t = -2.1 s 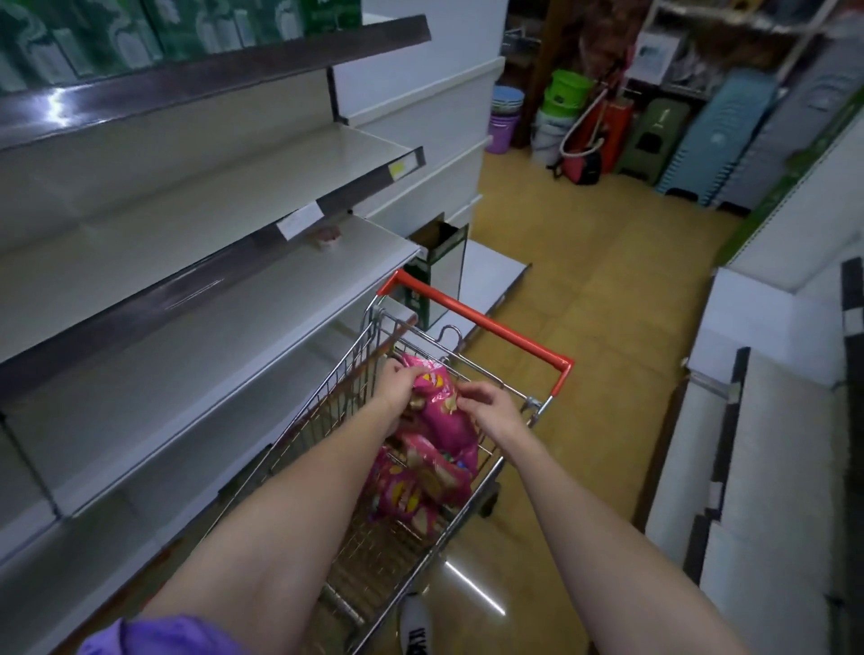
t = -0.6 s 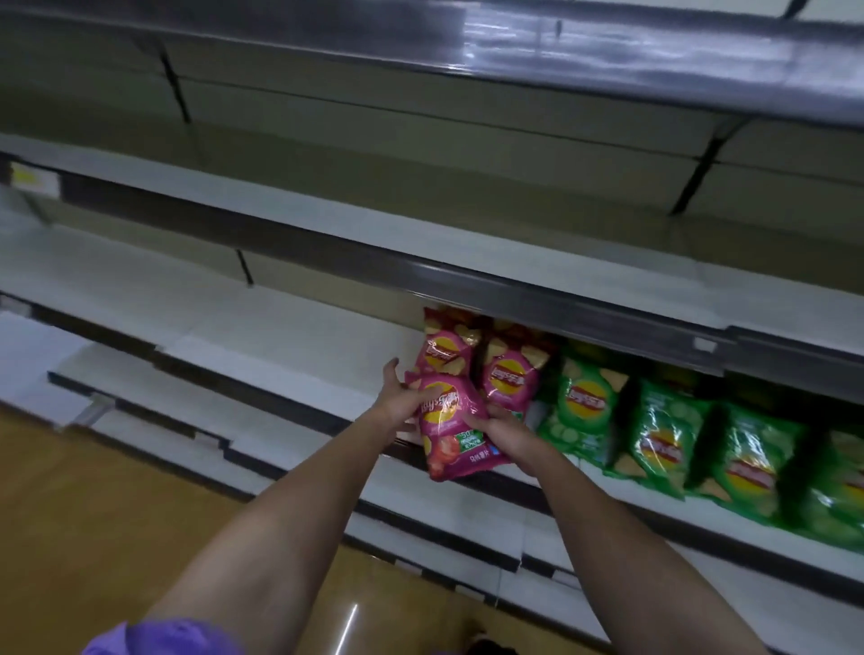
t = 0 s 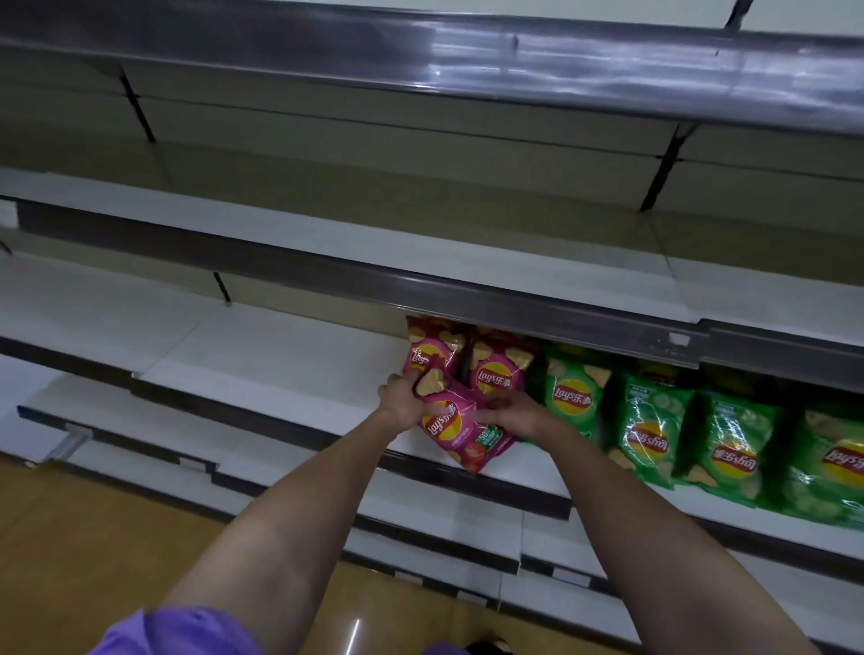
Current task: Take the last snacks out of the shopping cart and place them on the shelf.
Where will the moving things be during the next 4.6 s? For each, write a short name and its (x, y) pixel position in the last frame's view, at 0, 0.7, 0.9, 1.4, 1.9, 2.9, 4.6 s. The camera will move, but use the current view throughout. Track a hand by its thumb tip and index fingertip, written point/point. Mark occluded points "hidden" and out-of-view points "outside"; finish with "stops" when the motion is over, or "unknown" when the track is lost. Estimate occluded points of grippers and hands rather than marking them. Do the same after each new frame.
pink Lay's chip bag: (462, 421) (402, 390) (364, 392) (332, 343) (366, 322) (363, 339) hidden
left hand: (459, 409)/(428, 380) (403, 375)/(367, 369) (372, 383)/(344, 379) (333, 356)/(327, 333) (368, 337)/(358, 312) (176, 434)/(180, 429) outside
right hand: (464, 416)/(475, 403) (419, 393)/(428, 395) (378, 403)/(388, 413) (352, 353)/(361, 353) (381, 336)/(404, 330) (228, 420)/(227, 416) outside

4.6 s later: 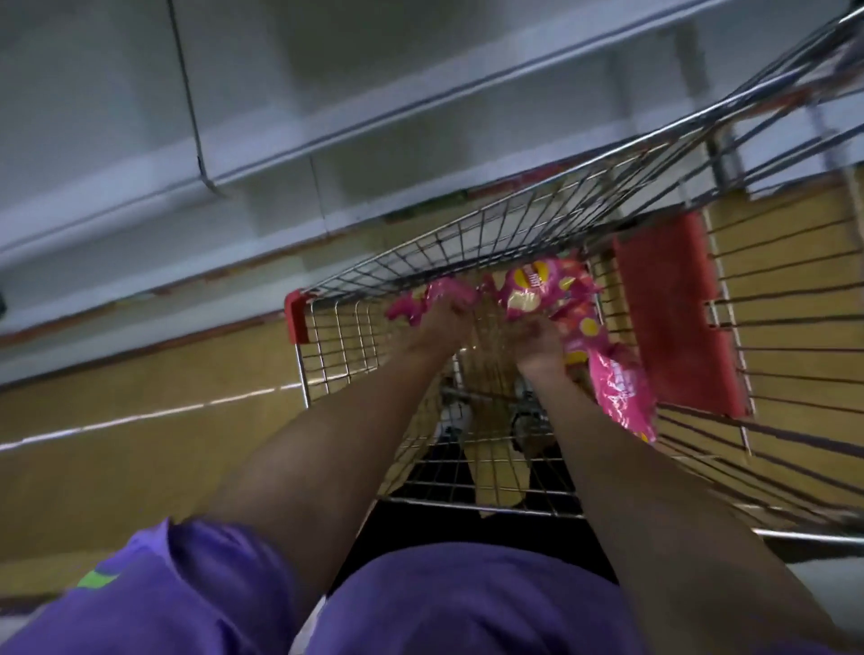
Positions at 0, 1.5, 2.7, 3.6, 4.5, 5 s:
pink Lay's chip bag: (429, 298) (450, 309) (619, 427) outside outside outside
pink Lay's chip bag: (540, 286) (512, 295) (767, 440) outside outside outside
left hand: (466, 311)/(468, 309) (422, 311)/(426, 297) (641, 365)/(655, 359) outside outside outside
right hand: (518, 338)/(521, 325) (482, 319)/(485, 314) outside outside outside outside

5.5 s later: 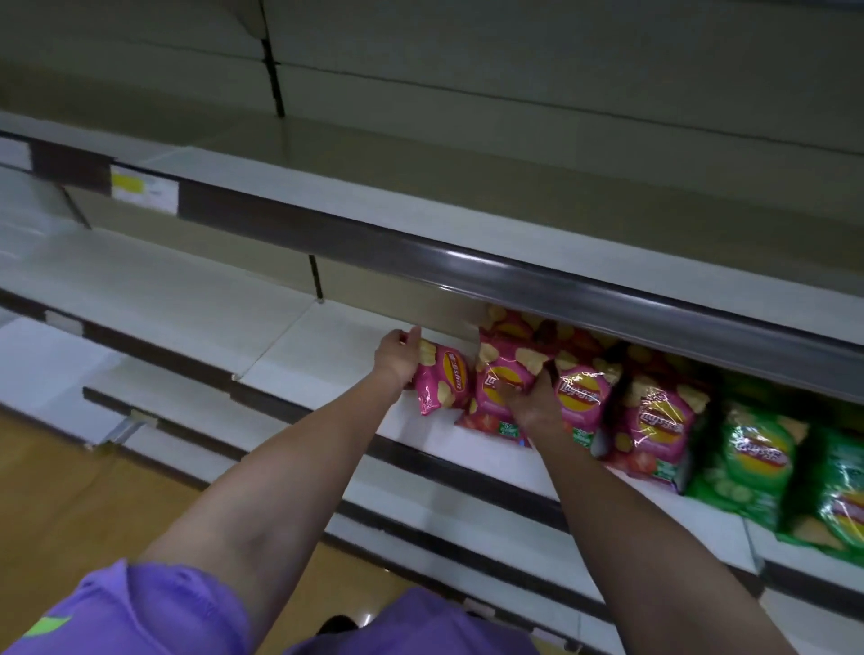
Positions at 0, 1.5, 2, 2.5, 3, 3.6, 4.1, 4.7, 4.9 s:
pink Lay's chip bag: (441, 377) (387, 358) (378, 356) (378, 357) (435, 327) (432, 334) (428, 334) hidden hidden
left hand: (415, 325)/(417, 343) (376, 348)/(363, 344) (377, 312)/(382, 315) (375, 368)/(380, 351) (433, 330)/(428, 318) (433, 354)/(433, 351) (280, 358)/(288, 357) outside outside
right hand: (494, 381)/(539, 370) (392, 360)/(385, 371) (378, 372)/(403, 346) (381, 374)/(401, 368) (447, 338)/(464, 338) (429, 356)/(427, 359) (323, 360)/(319, 361) outside outside

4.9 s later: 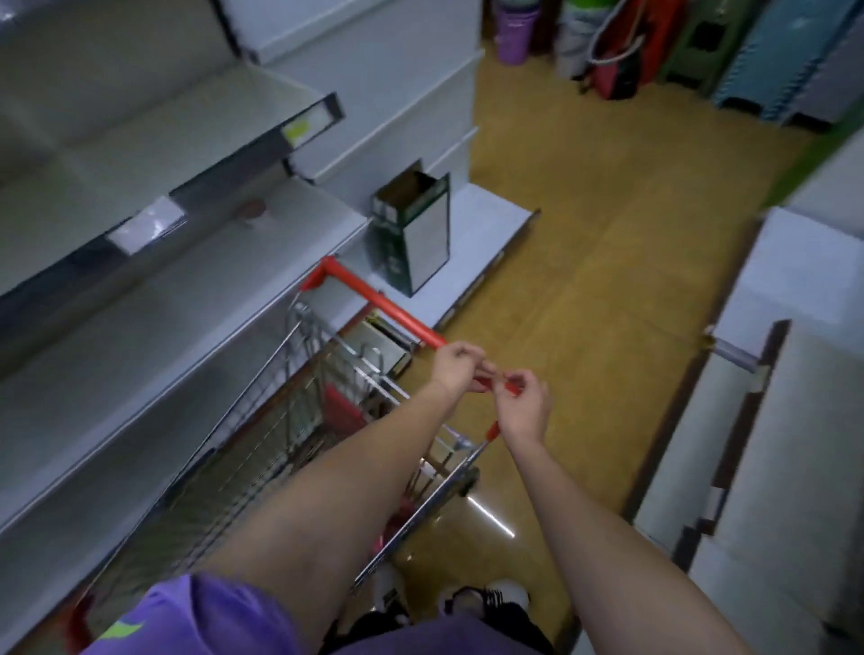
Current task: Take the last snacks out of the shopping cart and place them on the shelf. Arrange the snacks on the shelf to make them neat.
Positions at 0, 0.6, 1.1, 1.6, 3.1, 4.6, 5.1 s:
pink Lay's chip bag: (400, 520) (400, 520) (400, 520) (400, 520) (334, 494) (699, 555) outside
metal shopping cart with red handle: (311, 452) (310, 478) (332, 484) stops
left hand: (473, 363)/(481, 362) (345, 414)/(355, 414) (245, 440)/(253, 439) (169, 500)/(180, 491) (288, 452)/(296, 454) (762, 531)/(691, 470) outside
right hand: (492, 382)/(499, 381) (440, 400)/(456, 387) (335, 422)/(350, 403) (237, 481)/(242, 466) (291, 490)/(329, 468) (764, 545)/(760, 541) outside

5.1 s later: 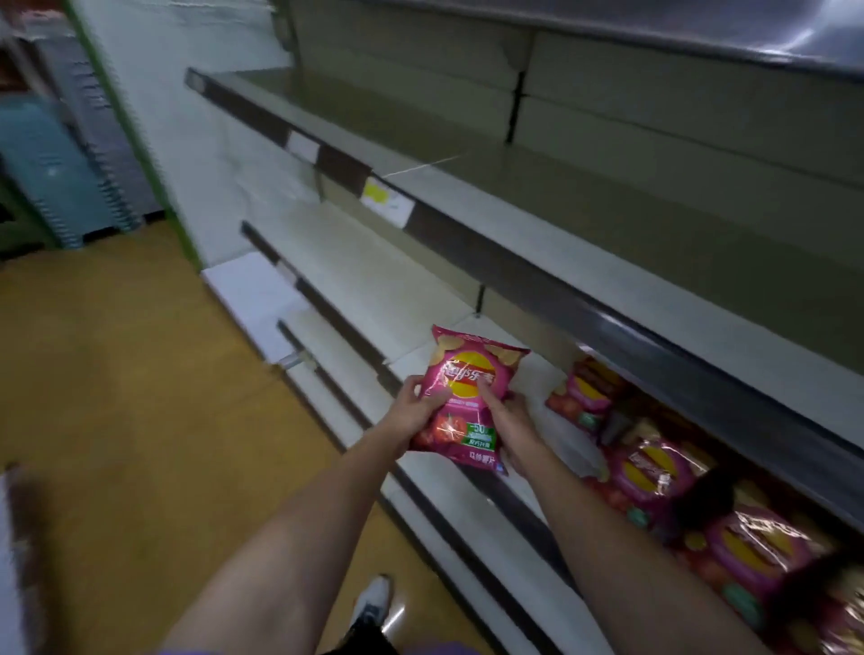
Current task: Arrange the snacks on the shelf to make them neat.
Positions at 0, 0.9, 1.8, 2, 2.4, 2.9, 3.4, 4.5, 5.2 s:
pink Lay's chip bag: (466, 398) (521, 339) stops
left hand: (454, 392)/(433, 386) (515, 362)/(505, 328) (419, 381)/(424, 375) (339, 462)/(342, 452) outside outside outside outside outside
right hand: (472, 378)/(482, 389) (532, 369)/(545, 373) (462, 390)/(461, 389) (383, 437)/(380, 439) outside outside outside outside outside

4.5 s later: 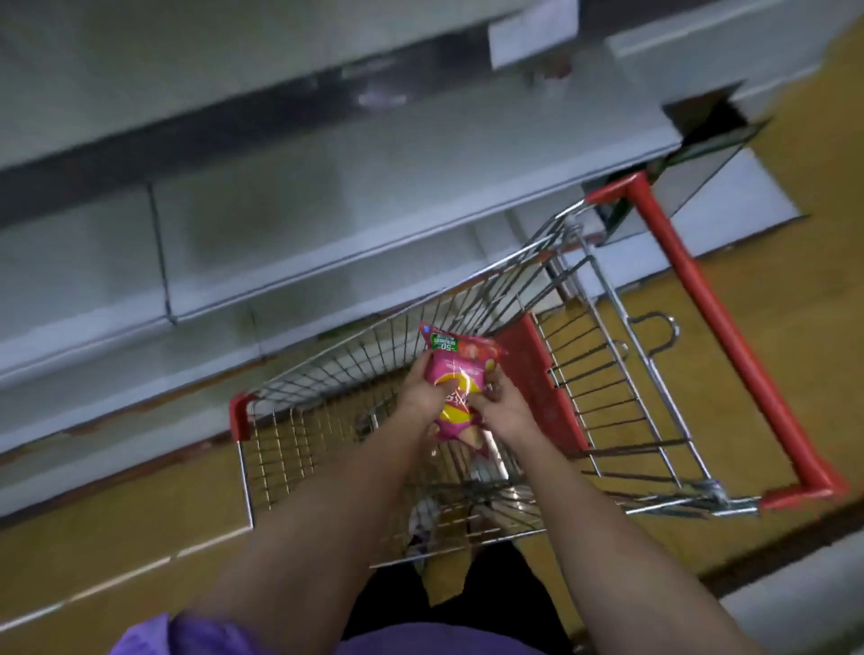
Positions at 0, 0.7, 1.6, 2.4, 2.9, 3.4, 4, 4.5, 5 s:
pink Lay's chip bag: (459, 386) (773, 380) outside outside outside outside outside stops
left hand: (457, 380)/(433, 350) (783, 393)/(814, 311) outside outside outside outside outside outside outside
right hand: (465, 401)/(475, 382) (799, 380)/outside outside outside outside outside outside outside outside

